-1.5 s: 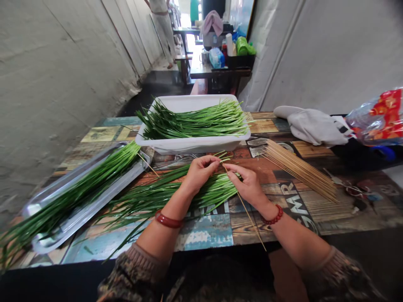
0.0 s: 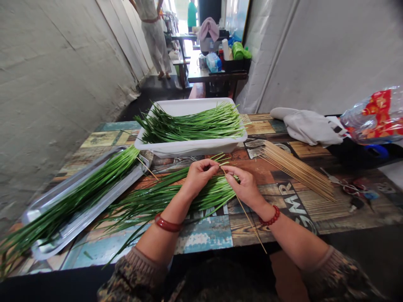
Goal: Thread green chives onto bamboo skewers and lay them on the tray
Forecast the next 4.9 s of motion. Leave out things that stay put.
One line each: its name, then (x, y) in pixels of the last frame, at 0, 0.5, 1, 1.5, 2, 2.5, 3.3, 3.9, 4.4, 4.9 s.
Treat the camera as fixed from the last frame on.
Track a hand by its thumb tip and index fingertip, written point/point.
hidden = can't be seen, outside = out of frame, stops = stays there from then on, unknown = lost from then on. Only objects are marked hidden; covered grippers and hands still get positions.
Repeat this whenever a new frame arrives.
bamboo skewer: (244, 211) (244, 211) (244, 211) (244, 211) (244, 210) (244, 212) (244, 213) (244, 216) (244, 214) (247, 218)
bunch of green chives: (192, 200) (192, 200) (191, 201) (190, 202) (190, 201) (190, 203) (189, 203) (182, 206) (183, 204) (191, 204)
left hand: (221, 167)/(221, 169) (222, 168)/(221, 168) (222, 169)/(221, 170) (221, 169)/(220, 173) (220, 173)/(222, 176) (223, 180)/(222, 185) (212, 166)/(215, 166) (213, 172)/(214, 175) (211, 169)/(213, 169) (222, 169)/(223, 169)
right hand: (227, 176)/(220, 169) (227, 176)/(220, 168) (227, 175)/(220, 170) (226, 176)/(228, 162) (228, 173)/(226, 166) (238, 169)/(229, 171) (231, 171)/(227, 175) (231, 173)/(227, 179) stops

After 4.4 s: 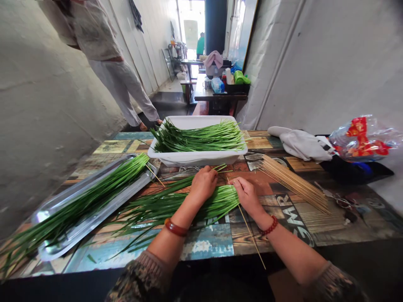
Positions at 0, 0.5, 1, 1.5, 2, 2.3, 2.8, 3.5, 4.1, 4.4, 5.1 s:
bunch of green chives: (189, 210) (197, 208) (190, 211) (187, 209) (197, 209) (198, 208) stops
single green chive: hidden hidden (210, 170) (188, 162) (215, 178) (216, 179) stops
left hand: (215, 179)/(216, 179) (225, 179)/(225, 179) (221, 161)/(216, 162) (205, 154)/(207, 153) (224, 176)/(224, 178) stops

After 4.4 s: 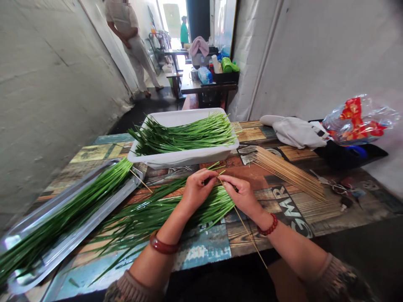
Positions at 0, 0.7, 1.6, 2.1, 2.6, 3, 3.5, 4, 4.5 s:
left hand: (215, 178)/(220, 177) (216, 178)/(218, 177) (216, 179)/(219, 179) (216, 179)/(219, 182) (218, 183)/(220, 188) (215, 177)/(216, 180) stops

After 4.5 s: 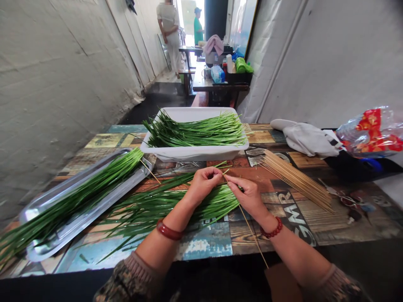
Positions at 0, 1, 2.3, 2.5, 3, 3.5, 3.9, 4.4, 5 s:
single green chive: hidden hidden hidden hidden hidden (215, 165) (213, 168) (213, 176) (214, 175)
left hand: (224, 175)/(223, 179) (224, 176)/(222, 182) (225, 183)/(226, 189) (224, 186)/(225, 192) (221, 179)/(223, 176) (216, 171)/(218, 167) (217, 168)/(217, 170) (222, 174)/(224, 175) (225, 174)/(226, 173)
right hand: (229, 184)/(223, 177) (229, 185)/(222, 179) (231, 181)/(230, 182) (232, 180)/(230, 183) (228, 181)/(227, 182) (228, 178)/(226, 180) (228, 178)/(225, 178) (230, 181)/(224, 176) (230, 180)/(224, 174)

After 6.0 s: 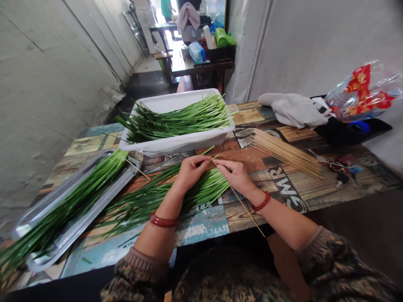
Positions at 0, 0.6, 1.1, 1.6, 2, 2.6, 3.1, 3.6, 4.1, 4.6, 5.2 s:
bamboo skewer: (239, 199) (238, 197) (240, 200) (240, 201) (239, 202) (238, 198) (217, 171) (186, 141) (178, 136) (169, 133) (172, 115)
bunch of green chives: (186, 196) (187, 196) (183, 199) (179, 203) (178, 206) (169, 212) (149, 228) hidden hidden hidden hidden
left hand: (210, 162)/(213, 160) (209, 162)/(212, 160) (207, 163)/(210, 164) (211, 166)/(214, 168) (215, 170)/(217, 168) (211, 173)/(210, 177) (200, 167)/(202, 163) (161, 156)/(164, 148) (126, 167)/(150, 147) (127, 164)/(147, 141) (75, 132)/(128, 138)
right hand: (219, 166)/(211, 162) (219, 165)/(218, 149) (219, 167)/(216, 158) (218, 166)/(219, 163) (219, 163)/(216, 165) (232, 157)/(225, 154) (222, 177)/(218, 176) (192, 150)/(188, 156) (175, 146)/(176, 158) (159, 152)/(169, 166) (165, 126)/(164, 144)

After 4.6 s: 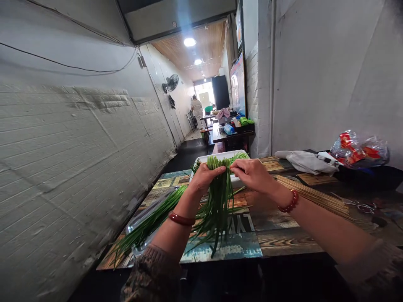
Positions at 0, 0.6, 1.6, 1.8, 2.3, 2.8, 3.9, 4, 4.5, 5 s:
bamboo skewer: (229, 167) (229, 161) (229, 149) (228, 152) (191, 203) (186, 197) (192, 194) stops
bunch of green chives: (217, 200) (215, 197) (196, 195) (189, 214) (147, 214) (156, 211) (148, 216) stops
left hand: (227, 169)/(226, 167) (218, 162)/(220, 166) (212, 202)/(231, 186) (206, 222)/(225, 205) (144, 219)/(151, 211) (157, 210)/(156, 202) (176, 203)/(173, 197) (186, 205)/(186, 199) (234, 197)/(236, 195) (232, 165)/(233, 164)
right hand: (232, 169)/(233, 175) (232, 162)/(231, 168) (229, 151)/(228, 152) (226, 153)/(227, 154) (187, 199)/(183, 197) (188, 201)/(185, 200) (231, 194)/(227, 193) (236, 192)/(231, 191) (246, 197)/(244, 196) (247, 191)/(242, 188)

